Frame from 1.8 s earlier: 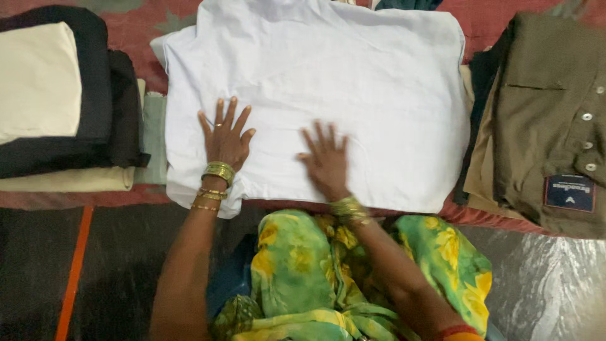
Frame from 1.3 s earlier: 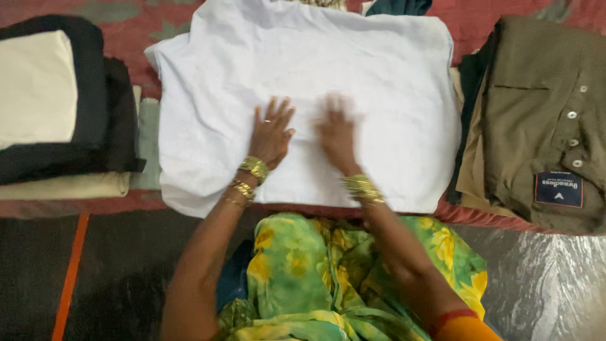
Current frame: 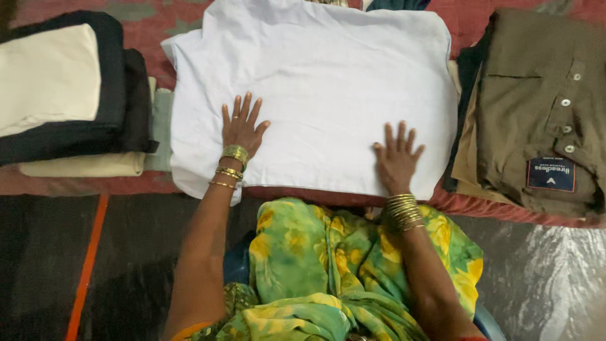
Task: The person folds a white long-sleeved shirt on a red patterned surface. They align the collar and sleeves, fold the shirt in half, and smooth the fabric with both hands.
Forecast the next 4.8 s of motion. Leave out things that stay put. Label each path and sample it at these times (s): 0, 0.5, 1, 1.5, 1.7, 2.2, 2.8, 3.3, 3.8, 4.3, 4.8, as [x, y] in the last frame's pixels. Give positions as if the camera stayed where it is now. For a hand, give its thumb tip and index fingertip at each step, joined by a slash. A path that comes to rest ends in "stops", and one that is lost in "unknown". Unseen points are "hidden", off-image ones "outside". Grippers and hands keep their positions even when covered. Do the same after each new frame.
left hand: [267, 122]/[257, 98] [247, 156]/[236, 132] [264, 179]/[262, 151] [261, 230]/[262, 197] [282, 303]/[294, 271] [278, 268]/[280, 242] [282, 145]/[281, 134] [302, 147]/[307, 138] [248, 147]/[245, 138] [242, 198]/[245, 166] [205, 186]/[208, 178]
right hand: [376, 146]/[389, 127] [381, 163]/[395, 143] [362, 182]/[371, 161] [370, 172]/[382, 153] [353, 163]/[364, 145] [369, 147]/[372, 145] [371, 150]/[371, 142] [366, 156]/[367, 147] [398, 167]/[407, 157] [399, 201]/[391, 170] [422, 196]/[417, 185]

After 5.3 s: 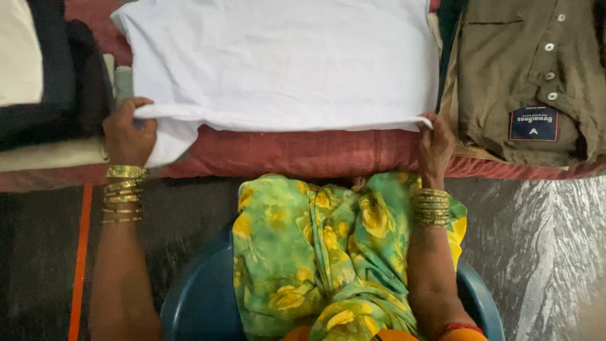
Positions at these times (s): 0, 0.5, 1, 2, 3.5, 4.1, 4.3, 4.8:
white shirt: [286, 59] [292, 41] [298, 45] [293, 39] [275, 40] [275, 40] [271, 41] [255, 37]
left hand: [150, 113]/[149, 107] [159, 50]/[167, 40] [197, 48]/[200, 30] [260, 79]/[256, 69] [285, 95]/[275, 74] [217, 106]/[213, 106] [205, 90]/[195, 96] [186, 85]/[190, 95]
right hand: [425, 123]/[423, 117] [414, 82]/[417, 79] [410, 82]/[415, 76] [410, 82]/[416, 73] [340, 97]/[355, 74] [377, 110]/[386, 84] [365, 116]/[360, 89] [379, 101]/[360, 79]

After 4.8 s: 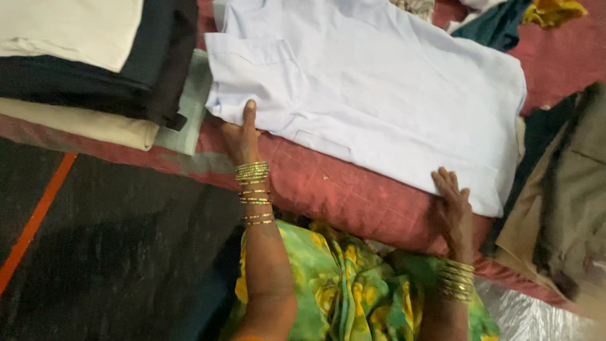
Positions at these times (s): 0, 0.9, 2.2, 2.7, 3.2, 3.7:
white shirt: [365, 97] [356, 76] [367, 84] [366, 90] [366, 89] [367, 83]
left hand: [252, 102]/[247, 107] [248, 105]/[248, 111] [241, 117]/[243, 120] [246, 117]/[247, 114] [251, 116]/[249, 113] [249, 122]/[247, 121]
right hand: [443, 200]/[434, 171] [291, 63]/[284, 49] [317, 101]/[343, 60] [321, 91]/[340, 57] [320, 116]/[303, 98] [316, 142]/[299, 115]

